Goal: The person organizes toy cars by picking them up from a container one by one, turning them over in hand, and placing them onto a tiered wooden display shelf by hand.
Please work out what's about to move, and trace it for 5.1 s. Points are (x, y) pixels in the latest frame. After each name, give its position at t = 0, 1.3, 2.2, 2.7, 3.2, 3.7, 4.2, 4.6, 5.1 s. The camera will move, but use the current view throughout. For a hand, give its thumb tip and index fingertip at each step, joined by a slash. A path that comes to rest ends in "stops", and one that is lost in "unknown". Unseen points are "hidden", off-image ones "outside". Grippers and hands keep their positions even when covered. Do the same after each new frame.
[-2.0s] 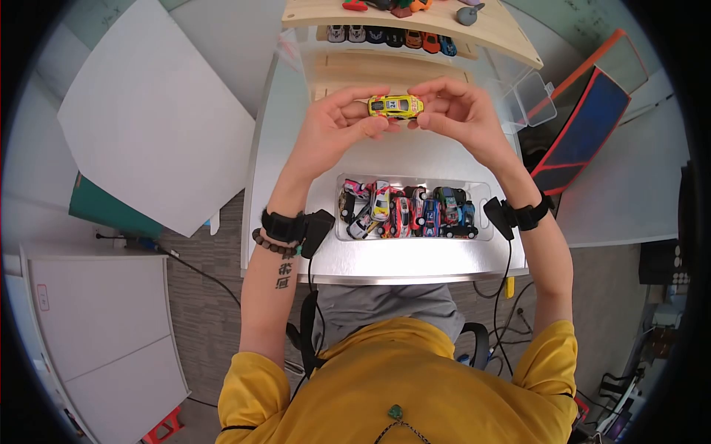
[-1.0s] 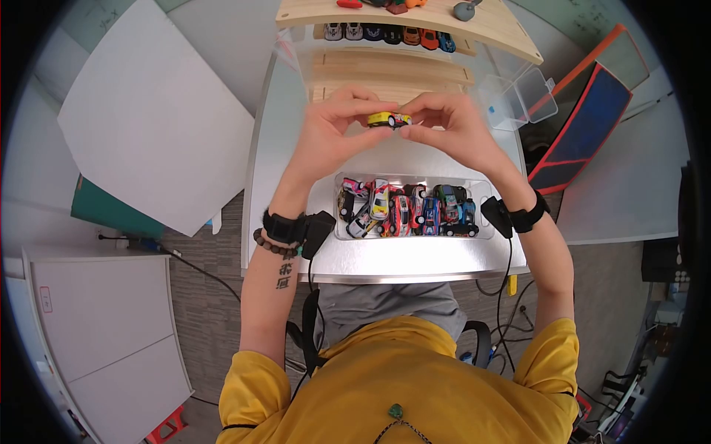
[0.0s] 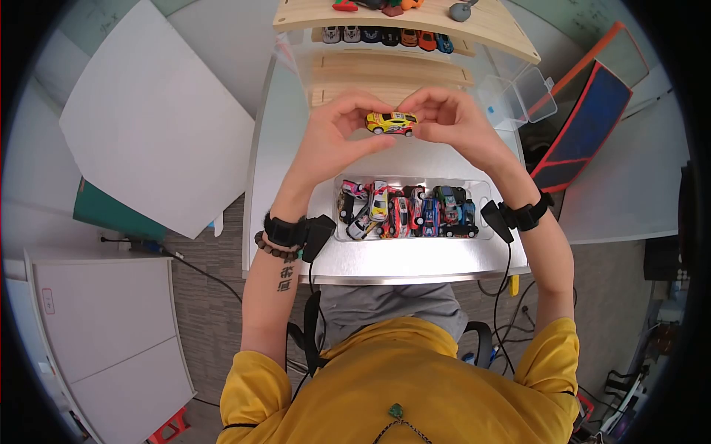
yellow toy race car: (391, 123) (447, 72) hidden hidden hidden (462, 49) stops
left hand: (388, 141)/(390, 109) (356, 101)/(349, 85) (283, 83)/(291, 86) (287, 84)/(295, 86) (289, 83)/(295, 86) (266, 82)/(280, 109) (392, 247)/(394, 154) (379, 243)/(378, 164) (346, 195)/(355, 179)
right hand: (417, 131)/(402, 114) (443, 93)/(448, 54) (467, 38)/(460, 25) (471, 38)/(462, 22) (469, 35)/(458, 15) (485, 145)/(486, 126) (468, 226)/(489, 165) (469, 225)/(487, 164) (471, 187)/(475, 184)

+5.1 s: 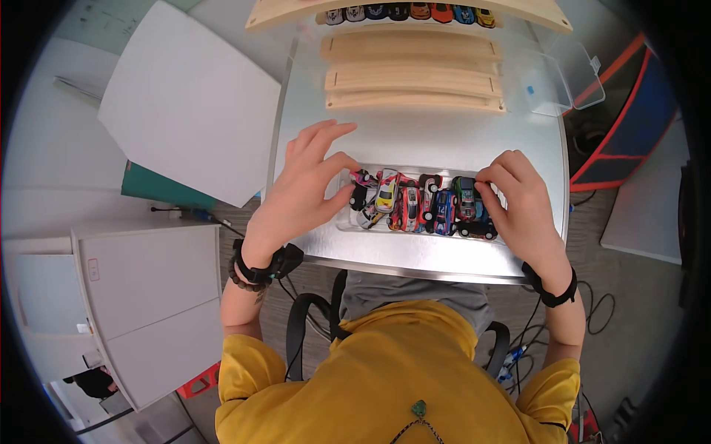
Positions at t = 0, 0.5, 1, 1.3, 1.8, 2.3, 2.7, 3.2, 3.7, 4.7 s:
pink and white toy car: (363, 178) (355, 164) (378, 180) (389, 173) (430, 177) (470, 193) (472, 192) (472, 194) (473, 195) (477, 192)
white toy car with yellow hood and red trim: (387, 191) (387, 191) (387, 191) (387, 191) (387, 191) (387, 191) (388, 199) (379, 198) (386, 196) (401, 192)
left hand: (346, 187)/(353, 171) (324, 170)/(327, 158) (352, 176)/(355, 164) (362, 176)/(366, 158) (325, 191)/(340, 183) (351, 194)/(367, 189) (358, 188)/(385, 189) (359, 186)/(380, 185) (360, 186)/(392, 179) (373, 185)/(403, 177)
right hand: (487, 185)/(491, 182) (482, 186)/(482, 181) (461, 200)/(467, 197) (420, 202)/(408, 167) (446, 196)/(443, 171) (479, 206)/(477, 177) (481, 206)/(483, 177) (483, 211)/(487, 184) stops

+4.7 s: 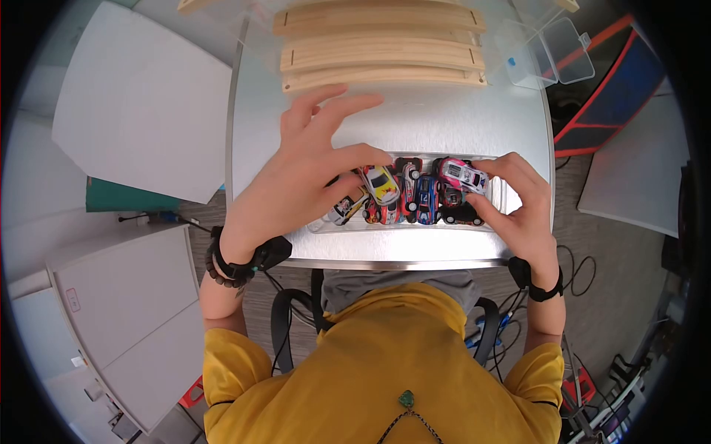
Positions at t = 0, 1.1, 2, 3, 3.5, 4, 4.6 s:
pink and white toy car: (463, 175) (463, 174) (459, 178) (454, 174) (430, 190) (424, 159) outside
silver and yellow toy car: (348, 205) (351, 198) (321, 153) (359, 199) (346, 195) stops
white toy car with yellow hood and red trim: (380, 183) (400, 185) stops
left hand: (347, 178)/(382, 167) (340, 215)/(334, 199) (343, 171)/(320, 138) (344, 219)/(366, 180) (373, 224)/(388, 158) (395, 185)/(411, 128) (433, 19)/outside
right hand: (474, 196)/(480, 166) (471, 194)/(477, 164) (468, 197)/(474, 168) (461, 195)/(469, 164) (448, 211)/(454, 179) (454, 195)/(455, 146) (506, 44)/outside

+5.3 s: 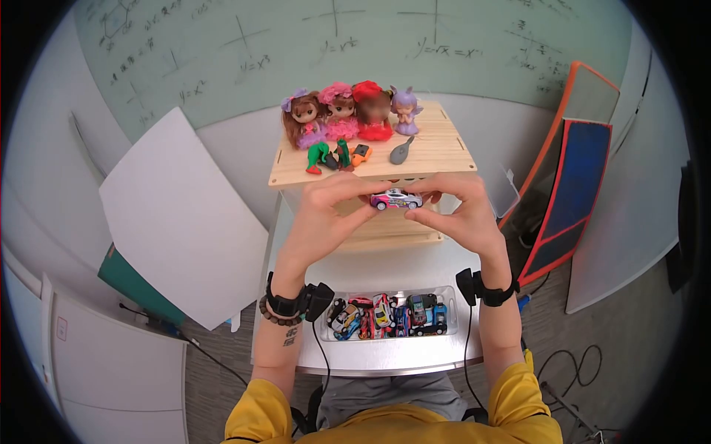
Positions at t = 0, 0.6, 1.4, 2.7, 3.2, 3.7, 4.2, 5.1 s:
pink and white toy car: (396, 200) (392, 206) (390, 207) (395, 202) (400, 198) (395, 199) (397, 204) (356, 285)
left hand: (374, 210)/(386, 183) (383, 211)/(391, 193) (389, 212)/(389, 186) (389, 217)/(391, 195) (384, 222)/(384, 166) (398, 219)/(397, 179) (395, 220)/(391, 176) (360, 281)/(358, 259)
right hand: (411, 213)/(409, 189) (405, 218)/(405, 194) (417, 211)/(416, 194) (401, 237)/(408, 163) (407, 232)/(418, 159) (411, 217)/(408, 183) (410, 226)/(407, 199) (371, 300)/(365, 270)

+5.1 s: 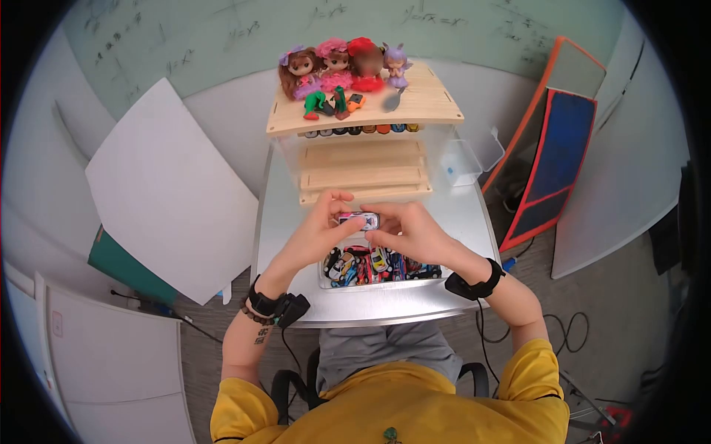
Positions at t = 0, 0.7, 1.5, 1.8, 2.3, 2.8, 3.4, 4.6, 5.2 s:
pink and white toy car: (359, 221) (316, 172) (314, 156) stops
silver and yellow toy car: (342, 264) (342, 264) (342, 264) (342, 264) (342, 264) (342, 264) (342, 264) (365, 242) (388, 174)
left hand: (359, 222)/(356, 202) (321, 181)/(314, 170) (328, 181)/(307, 150) (328, 185)/(305, 155) (328, 185)/(310, 153) (326, 188)/(308, 159) (315, 207)/(311, 190) (354, 252)/(352, 233) (377, 182)/(382, 161)
right hand: (372, 238)/(363, 211) (324, 178)/(324, 167) (316, 163)/(317, 154) (317, 162)/(319, 152) (319, 161)/(319, 151) (320, 162)/(320, 150) (344, 181)/(357, 181) (391, 250)/(388, 231) (404, 186)/(406, 169)

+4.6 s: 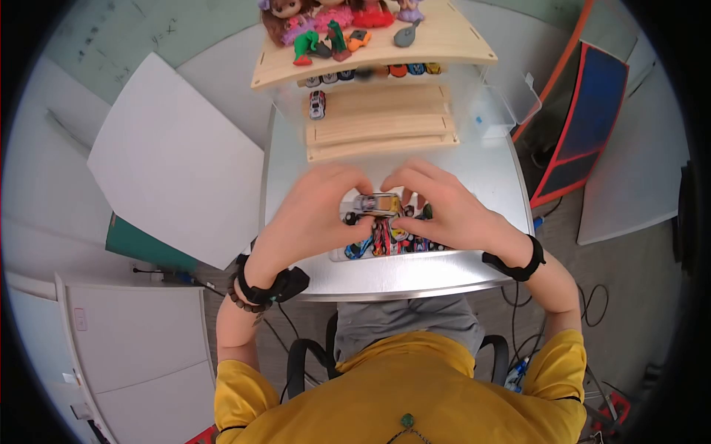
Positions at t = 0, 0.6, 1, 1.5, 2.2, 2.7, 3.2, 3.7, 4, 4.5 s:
silver and yellow toy car: (377, 204) (402, 123) (402, 120) (400, 119) (401, 115) (397, 109) (400, 106) (403, 103) (400, 104) (413, 108)
left hand: (363, 218)/(359, 196) (388, 133)/(392, 106) (381, 127)/(382, 109) (380, 125)/(379, 107) (395, 123)/(377, 105) (390, 116)/(376, 99) (388, 111)/(376, 96) (389, 110)/(380, 94) (388, 110)/(378, 94) (401, 113)/(389, 99)
right hand: (407, 215)/(402, 194) (421, 138)/(423, 116) (424, 129)/(429, 109) (421, 127)/(426, 109) (414, 123)/(424, 107) (419, 115)/(423, 101) (416, 120)/(426, 99) (422, 132)/(430, 97) (428, 115)/(423, 97) (405, 132)/(443, 100)

